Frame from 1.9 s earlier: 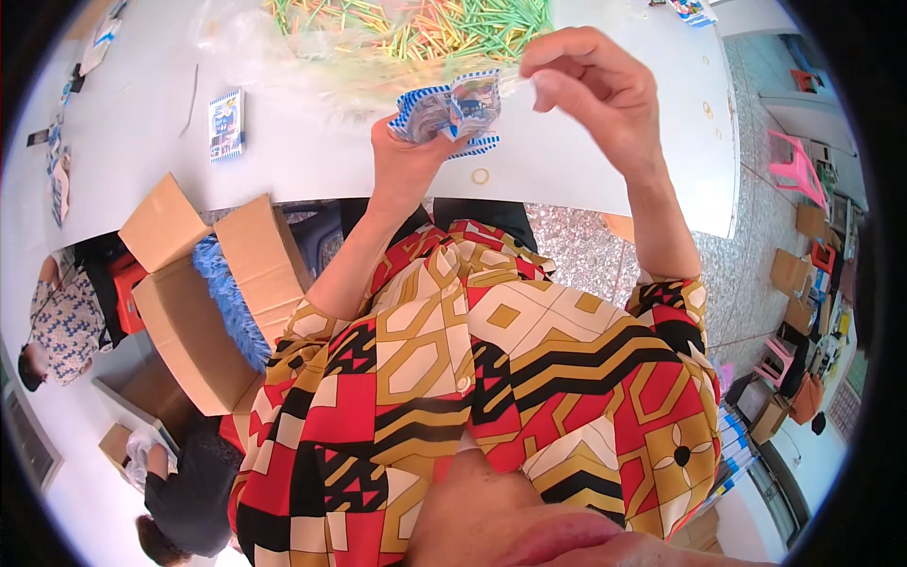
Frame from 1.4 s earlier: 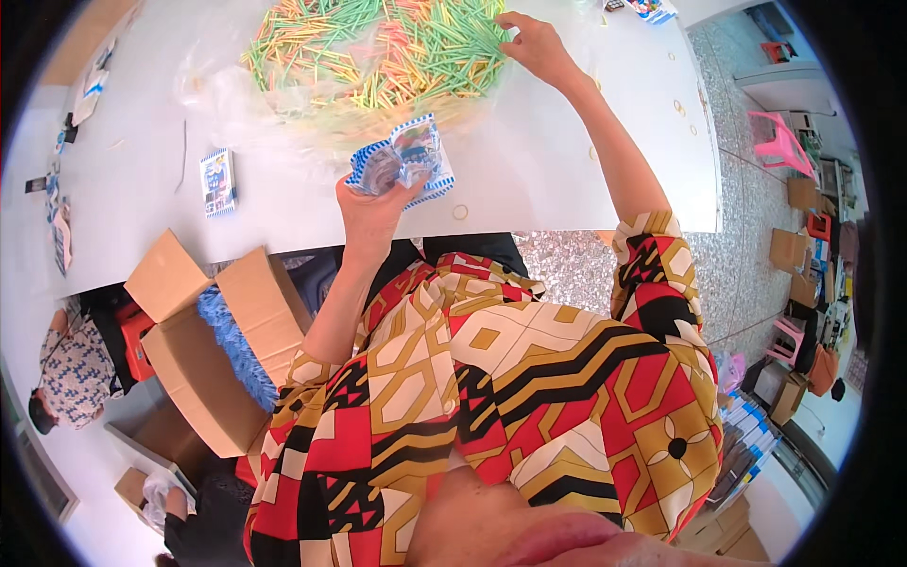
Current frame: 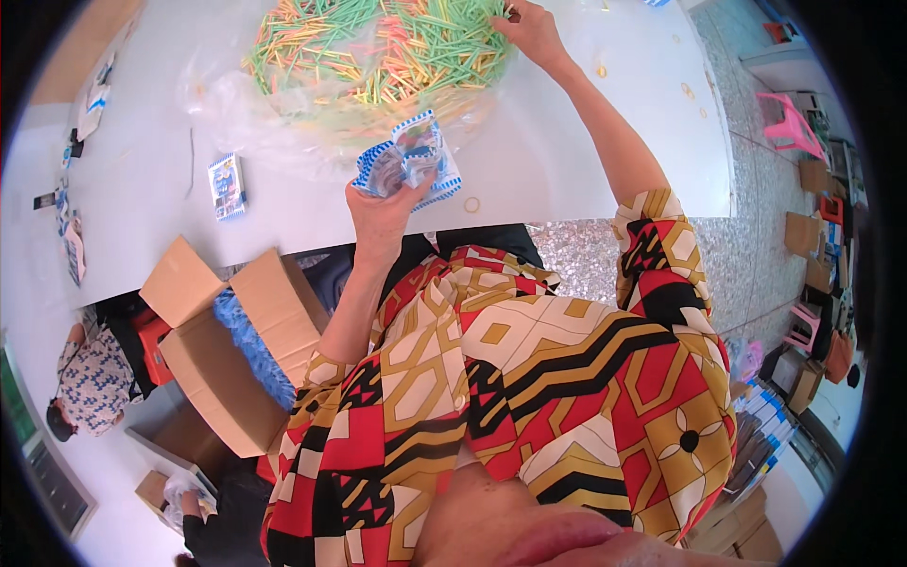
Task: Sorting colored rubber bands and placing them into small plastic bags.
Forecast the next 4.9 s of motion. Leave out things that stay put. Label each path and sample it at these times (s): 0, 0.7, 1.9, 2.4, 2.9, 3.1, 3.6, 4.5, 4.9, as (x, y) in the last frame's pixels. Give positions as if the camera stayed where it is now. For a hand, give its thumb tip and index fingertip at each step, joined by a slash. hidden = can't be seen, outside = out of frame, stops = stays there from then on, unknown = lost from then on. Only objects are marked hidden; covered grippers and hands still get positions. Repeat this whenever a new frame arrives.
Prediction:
stack of blue-edged plastic bags: (383, 169) (394, 166) (415, 161) (424, 156) (426, 156) (427, 160) (423, 157) (415, 159) (422, 156)
small blue-edged plastic bag: (418, 145) (430, 142) (457, 152) (461, 141) (470, 141) (533, 89) (642, 113) (630, 106) (620, 106)
bunch of green and yellow sticks: (502, 17) (552, 68) (495, 93) (463, 125) (473, 123) (547, 73) (644, 112) (630, 108) (625, 108)
left hand: (428, 174)/(417, 150) (439, 173)/(430, 147) (448, 176)/(449, 159) (447, 178)/(449, 162) (457, 178)/(455, 153) (450, 171)/(442, 144) (450, 168)/(438, 141) (440, 170)/(423, 139) (445, 168)/(426, 138)
right hand: (497, 20)/(502, 16) (538, 77)/(537, 78) (471, 131)/(463, 117) (471, 140)/(448, 111) (498, 123)/(483, 115) (572, 77)/(560, 63) (657, 101)/(653, 95) (640, 94)/(641, 81) (620, 120)/(625, 94)

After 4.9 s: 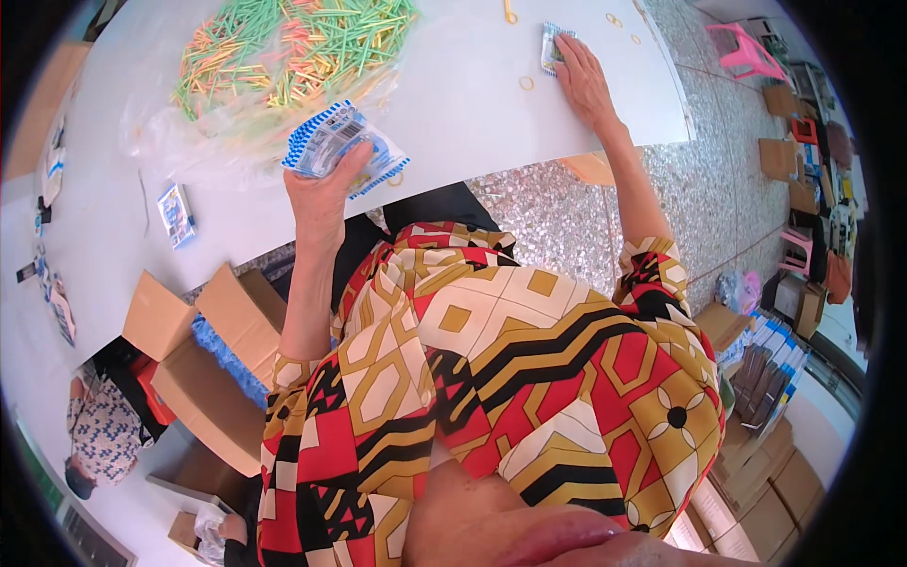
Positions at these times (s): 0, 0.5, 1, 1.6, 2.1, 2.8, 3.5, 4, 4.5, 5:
stack of blue-edged plastic bags: (337, 143) (337, 146) (337, 148) (343, 149) (335, 150) (341, 141) (294, 159) (300, 161) (307, 159) (318, 147)
small blue-edged plastic bag: (557, 50) (557, 51) (552, 54) (572, 38) (560, 43) (505, 54) stops
bunch of green and yellow sticks: (564, 51) (557, 53) (552, 54) (572, 44) (558, 45) (542, 50) stops
right hand: (559, 63)/(559, 35) (576, 42)/(587, 22) (576, 35)/(577, 36) (594, 25)/(591, 27) (579, 24)/(579, 20) (364, 126)/(360, 102) (345, 127)/(324, 111) (349, 135)/(324, 124) (352, 125)/(338, 120) (354, 128)/(342, 121)

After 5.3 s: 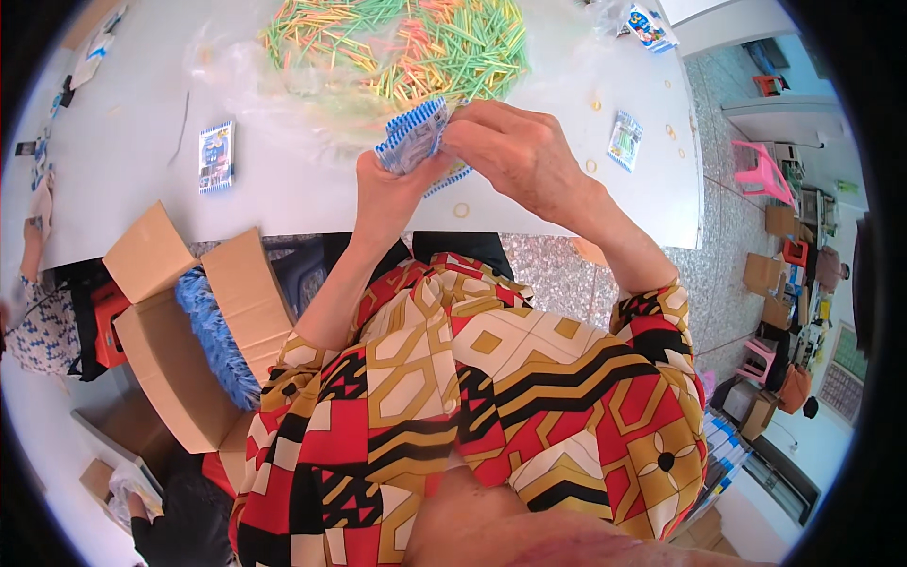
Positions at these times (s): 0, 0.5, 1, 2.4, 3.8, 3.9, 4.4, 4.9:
stack of blue-edged plastic bags: (412, 140) (415, 131) (402, 133) (379, 148) (412, 146) stops
small blue-edged plastic bag: (442, 142) (442, 140) (443, 136) (432, 145) (449, 150) (450, 149) (462, 138) (583, 125)
bunch of yellow and green sticks: hidden hidden hidden (548, 45) (478, 121) (465, 120) (465, 126) (579, 130)
left hand: (444, 155)/(445, 135) (440, 148)/(442, 133) (439, 153)/(430, 123) (426, 166)/(408, 131) (446, 172)/(440, 147) (447, 169)/(441, 145) (455, 165)/(448, 135) (438, 156)/(429, 130)
right hand: (463, 145)/(459, 139) (460, 151)/(464, 142) (534, 49)/(532, 42) (540, 54)/(535, 51) (478, 133)/(460, 115) (475, 122)/(453, 99) (492, 139)/(475, 118) (622, 126)/(619, 114)

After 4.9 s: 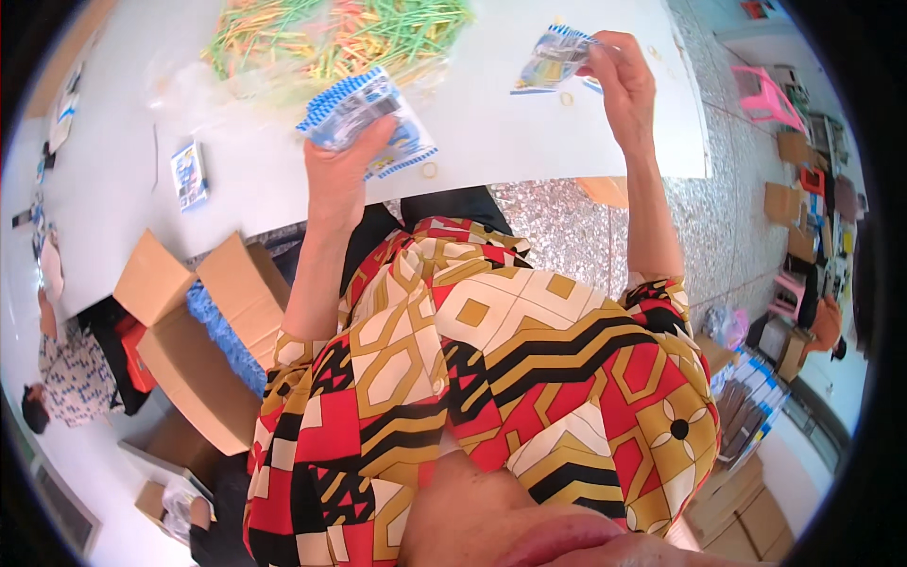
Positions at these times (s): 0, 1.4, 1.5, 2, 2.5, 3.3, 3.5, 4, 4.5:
stack of blue-edged plastic bags: (361, 120) (346, 129) (338, 129) (327, 137) (316, 136) (320, 140) (320, 141) (333, 140) (333, 141)
small blue-edged plastic bag: (554, 60) (579, 67) stops
small blue-edged plastic bag: hidden hidden (372, 130) (376, 121) (359, 117) (359, 124) (359, 122) (376, 123) (374, 122)
bunch of yellow and green sticks: (551, 65) (589, 75) stops
left hand: (388, 125)/(374, 100) (380, 130)/(374, 112) (377, 131)/(370, 113) (373, 142)/(365, 120) (372, 144)/(356, 119) (369, 147)/(352, 123) (370, 147)/(352, 122) (384, 151)/(362, 119) (382, 149)/(359, 116)
right hand: (599, 54)/(593, 41) (384, 121)/(383, 103) (373, 136)/(369, 117) (379, 109)/(369, 94) (373, 116)/(351, 88) outside outside outside outside

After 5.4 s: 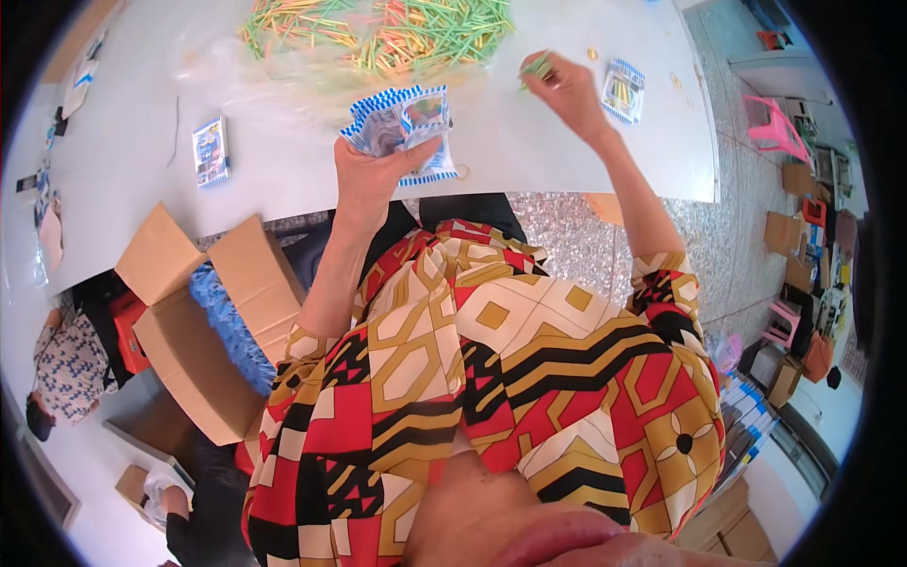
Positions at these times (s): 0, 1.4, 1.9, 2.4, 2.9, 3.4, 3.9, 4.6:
stack of blue-edged plastic bags: (380, 126) (406, 122) (388, 121) (390, 117) (407, 120) (413, 120) (389, 124) (361, 126)
small blue-edged plastic bag: (425, 119) (411, 146) (409, 130) (456, 109) (634, 101) (623, 92) stops
small blue-edged plastic bag: hidden hidden hidden hidden hidden hidden (426, 124) (401, 116)
bunch of green and yellow sticks: (536, 68) (451, 99) (428, 104) (464, 84) (603, 96) stops
single green stick: hidden hidden (466, 116) (479, 113) (489, 111) stops
left hand: (431, 144)/(419, 118) (444, 145)/(440, 132) (442, 140)/(429, 106) (432, 128)/(425, 99) (428, 125)/(417, 99) (436, 127)/(426, 106) (433, 142)/(425, 113) (410, 139)/(400, 119)
right hand: (526, 77)/(526, 67) (455, 118)/(439, 100) (473, 67)/(452, 55) (509, 75)/(500, 67) (628, 83)/(624, 75) (605, 62)/(611, 48) (439, 116)/(445, 116) (436, 113)/(416, 81)

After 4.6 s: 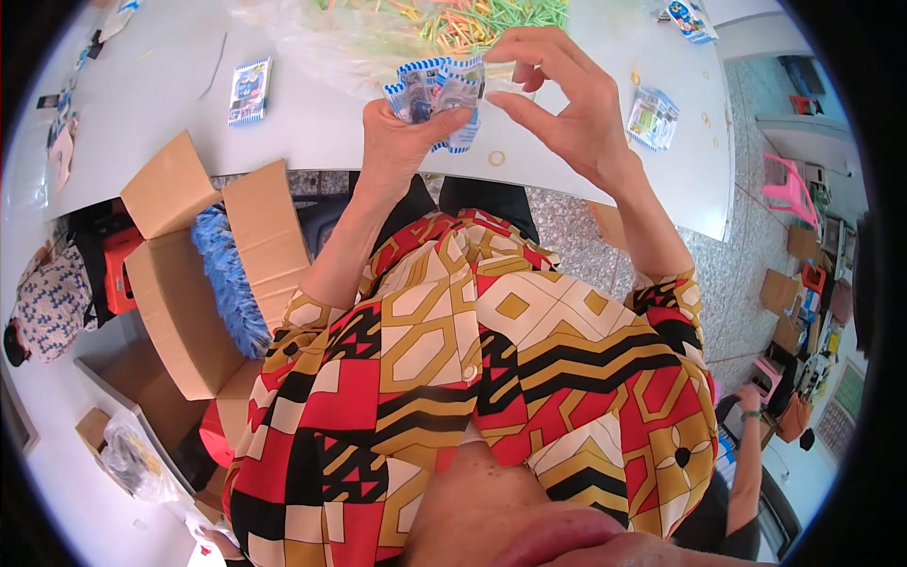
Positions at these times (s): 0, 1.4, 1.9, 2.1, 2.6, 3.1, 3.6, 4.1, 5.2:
stack of blue-edged plastic bags: (417, 94) (413, 104) (417, 104) (422, 103) (434, 103) (456, 102) (464, 75) (469, 61) (451, 71)
small blue-edged plastic bag: (459, 94) (461, 99) (464, 98) (469, 97) (483, 100) (502, 105) (504, 80) (507, 79) (603, 67)
bunch of green and yellow sticks: hidden hidden outside outside (581, 86) (594, 66) (541, 41) hidden (603, 71)
left hand: (464, 117)/(456, 96) (462, 117)/(453, 97) (466, 120)/(457, 101) (475, 119)/(466, 99) (485, 123)/(475, 100) (498, 125)/(491, 109) (504, 98)/(498, 84) (505, 83)/(498, 71) (482, 63)/(479, 47)
right hand: (500, 96)/(492, 60) outside outside/(547, 5) outside/(564, 4) (566, 87)/(569, 83) (566, 60)/(560, 54) (523, 39)/(512, 42) (522, 20)/(487, 8) (636, 85)/(633, 72)

